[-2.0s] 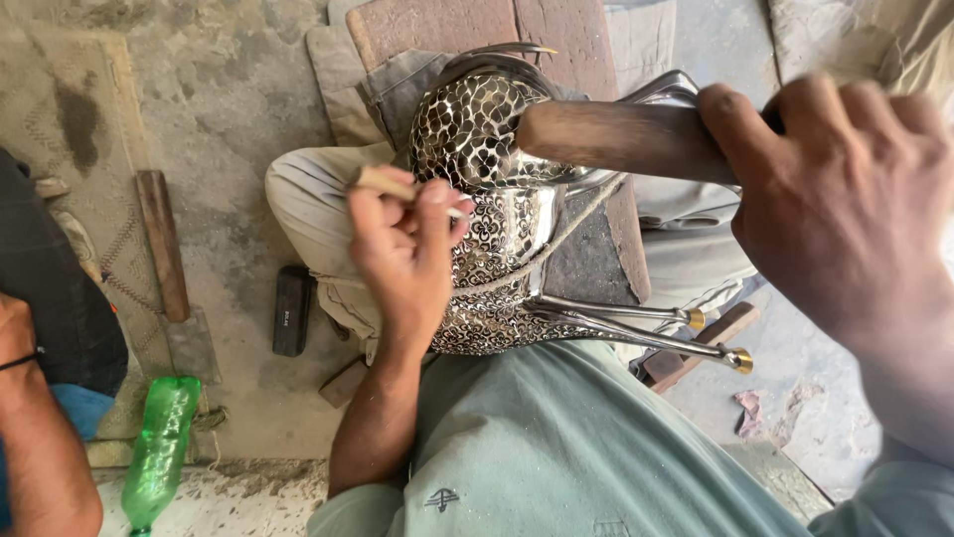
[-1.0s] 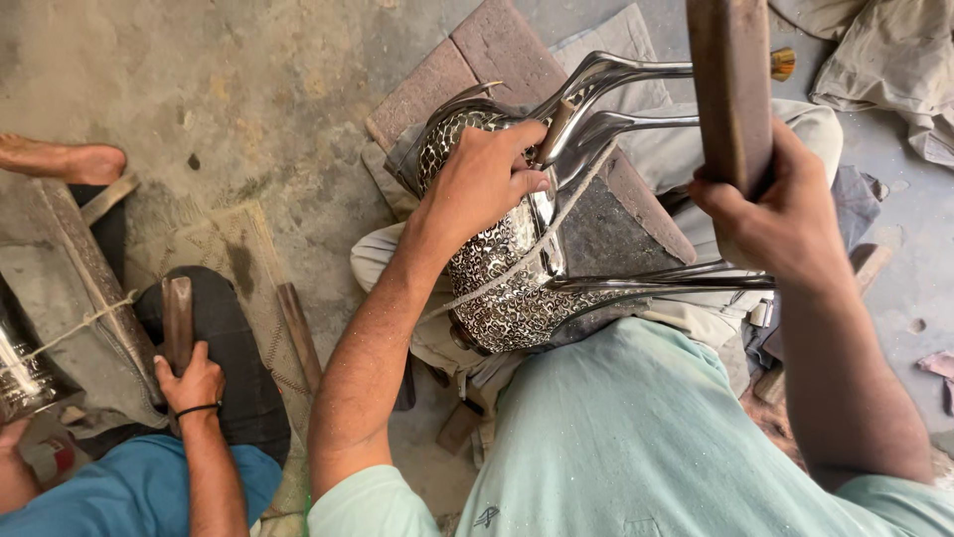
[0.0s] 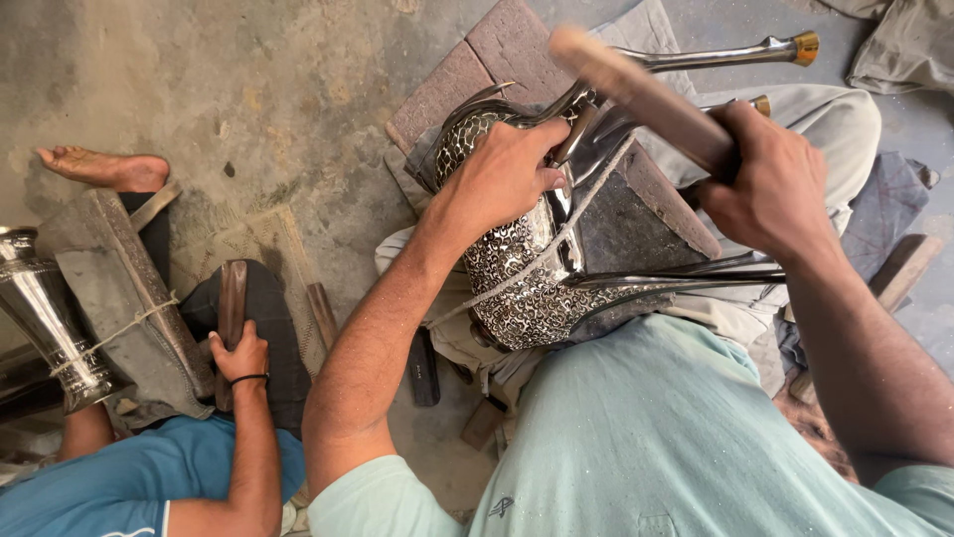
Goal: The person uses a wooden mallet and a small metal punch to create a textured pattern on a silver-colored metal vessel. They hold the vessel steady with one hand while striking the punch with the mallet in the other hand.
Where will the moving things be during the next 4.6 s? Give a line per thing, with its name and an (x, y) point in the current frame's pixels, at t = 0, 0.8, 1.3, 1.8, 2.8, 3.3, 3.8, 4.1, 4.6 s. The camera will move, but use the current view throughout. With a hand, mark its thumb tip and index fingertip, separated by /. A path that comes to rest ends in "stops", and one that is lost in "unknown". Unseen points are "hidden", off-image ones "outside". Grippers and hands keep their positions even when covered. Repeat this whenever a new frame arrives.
long wooden mallet bar: (689, 130) (689, 144) (716, 124) (713, 117) (689, 141) (713, 71) (685, 49) (643, 40) (642, 33)
small metal punch: (574, 136) (579, 139) (585, 137) (559, 123) (582, 139) (487, 151) (496, 137) stops
left hand: (567, 179)/(557, 152) (566, 183)/(563, 153) (573, 180)/(573, 152) (564, 164)/(551, 143) (562, 166)/(559, 144) (515, 167)/(489, 152) (520, 165)/(500, 148) stops
right hand: (708, 186)/(711, 133) (714, 189)/(724, 140) (721, 183)/(736, 135) (716, 182)/(735, 136) (716, 193)/(721, 145) (706, 128)/(723, 41) (678, 48)/(657, 12) (671, 47)/outside (669, 63)/(635, 9)

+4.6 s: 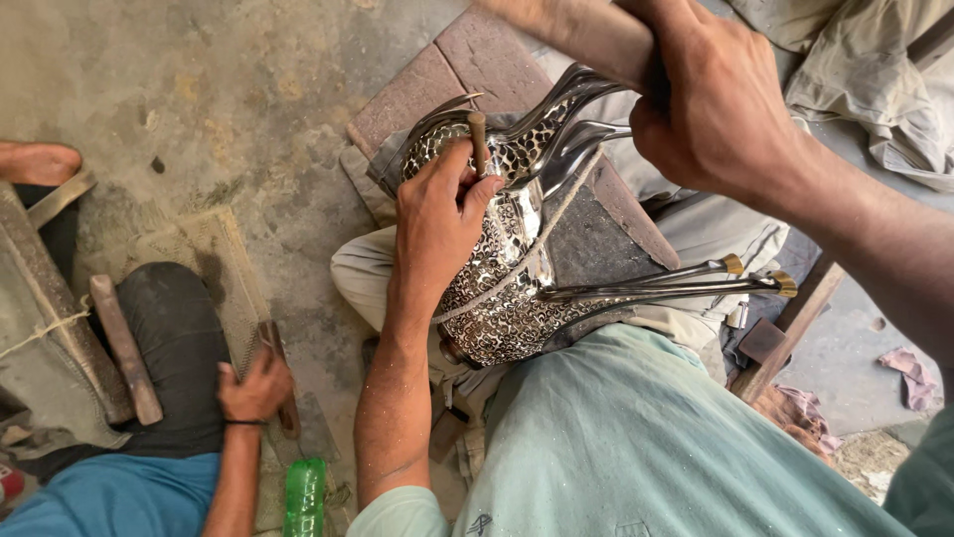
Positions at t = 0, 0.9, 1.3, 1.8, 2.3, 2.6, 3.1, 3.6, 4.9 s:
long wooden mallet bar: (634, 54) (667, 94) (642, 77) (634, 95) (640, 104) (656, 116) (597, 84) (456, 123) (471, 143)
small metal punch: (480, 148) (485, 148) (503, 149) (419, 159) (394, 172) (399, 187) (411, 212) (412, 217) hidden
left hand: (500, 179)/(481, 155) (501, 180)/(484, 145) (511, 188)/(501, 154) (462, 177)/(435, 163) (434, 180)/(397, 150) (425, 190)/(391, 160) (442, 203)/(424, 208) (436, 207)/(412, 197) (439, 208)/(439, 212)
right hand: (658, 86)/(628, 29) (678, 98)/(654, 61) (670, 112)/(645, 67) (659, 101)/(632, 65) (663, 117)/(628, 70) (681, 140)/(645, 65) (586, 80)/(582, 57) (470, 108)/(453, 84) (464, 128)/(489, 108)

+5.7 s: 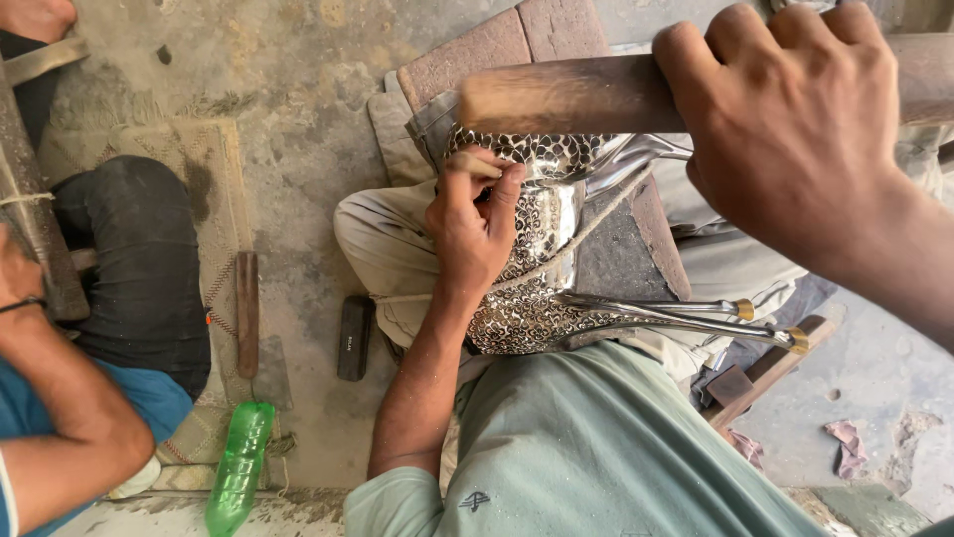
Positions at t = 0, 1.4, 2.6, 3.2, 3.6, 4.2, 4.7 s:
long wooden mallet bar: (701, 90) (644, 91) (666, 99) (665, 131) (748, 106) (716, 64) (713, 79)
small metal punch: (484, 169) (488, 177) hidden hidden (501, 170) (514, 175) (511, 175)
left hand: (516, 170)/(494, 165) (516, 175)/(498, 174) (514, 180)/(499, 176) (506, 182)/(480, 167) (534, 175)/(505, 152) (539, 174)/(522, 169) (535, 173)/(517, 156)
right hand: (704, 86)/(717, 72) (707, 74)/(694, 47) (704, 97)/(707, 72) (684, 108)/(689, 88) (764, 105)/(740, 38) (738, 59)/(713, 31) (716, 35)/(701, 24)

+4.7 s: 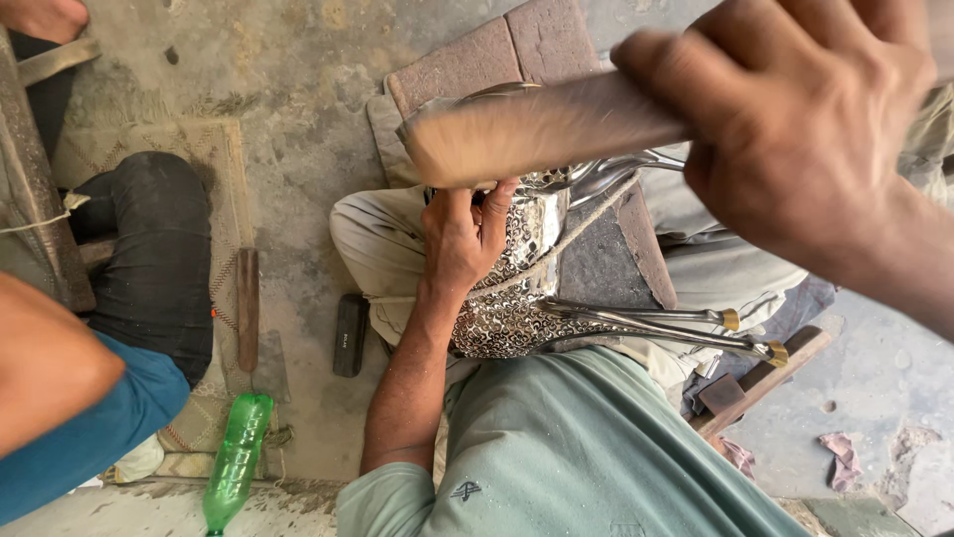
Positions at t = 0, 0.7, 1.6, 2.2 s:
long wooden mallet bar: (656, 104) (644, 110) (671, 129) (748, 98)
small metal punch: (486, 185) hidden (481, 181) (514, 179)
left hand: (510, 183)/(493, 167) (505, 181)/(494, 173) (504, 183)/(485, 181) (539, 182)/(520, 169)
right hand: (660, 61)/(638, 54) (695, 69)/(654, 62) (659, 114)/(689, 103) (758, 96)/(748, 81)

